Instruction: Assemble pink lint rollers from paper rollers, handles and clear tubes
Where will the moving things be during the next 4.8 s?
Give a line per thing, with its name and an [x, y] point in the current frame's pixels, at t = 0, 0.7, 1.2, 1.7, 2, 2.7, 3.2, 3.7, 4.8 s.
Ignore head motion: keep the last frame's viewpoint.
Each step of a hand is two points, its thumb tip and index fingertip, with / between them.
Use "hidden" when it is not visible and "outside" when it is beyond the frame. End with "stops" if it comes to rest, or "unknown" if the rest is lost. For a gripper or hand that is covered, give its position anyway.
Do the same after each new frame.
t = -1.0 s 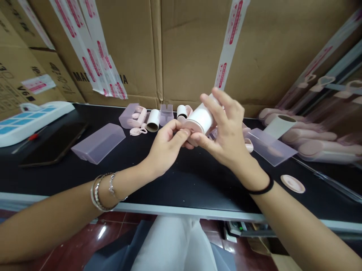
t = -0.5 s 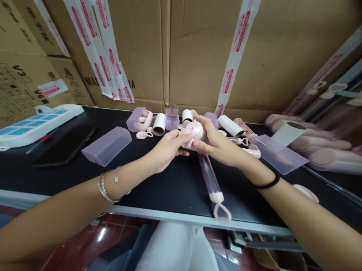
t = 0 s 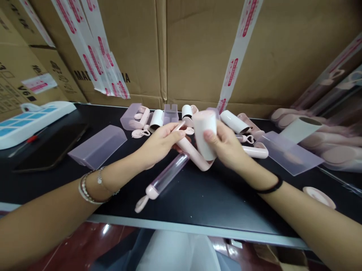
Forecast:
white paper roller with pink end caps: [206, 135] [216, 145] [213, 148] [207, 152] [210, 146] [215, 150] [206, 158] [211, 164] [219, 161]
pink roller frame with clear tube handle: [184, 155] [193, 161] [193, 165] [193, 163] [196, 157] [200, 171] [192, 169] [192, 174] [181, 164]
left hand: [188, 132]/[189, 133] [199, 141]/[195, 129] [199, 148]/[197, 133] [196, 153]/[201, 129] [200, 150]/[202, 121] [211, 195]/[211, 129] [200, 193]/[203, 133] [201, 198]/[198, 137] [177, 175]/[180, 137]
right hand: [204, 130]/[195, 125] [202, 146]/[203, 143] [200, 150]/[196, 141] [192, 139]/[195, 144] [198, 129]/[194, 140] [204, 125]/[203, 134] [198, 143]/[205, 136] [201, 150]/[209, 152] [203, 151]/[205, 144]

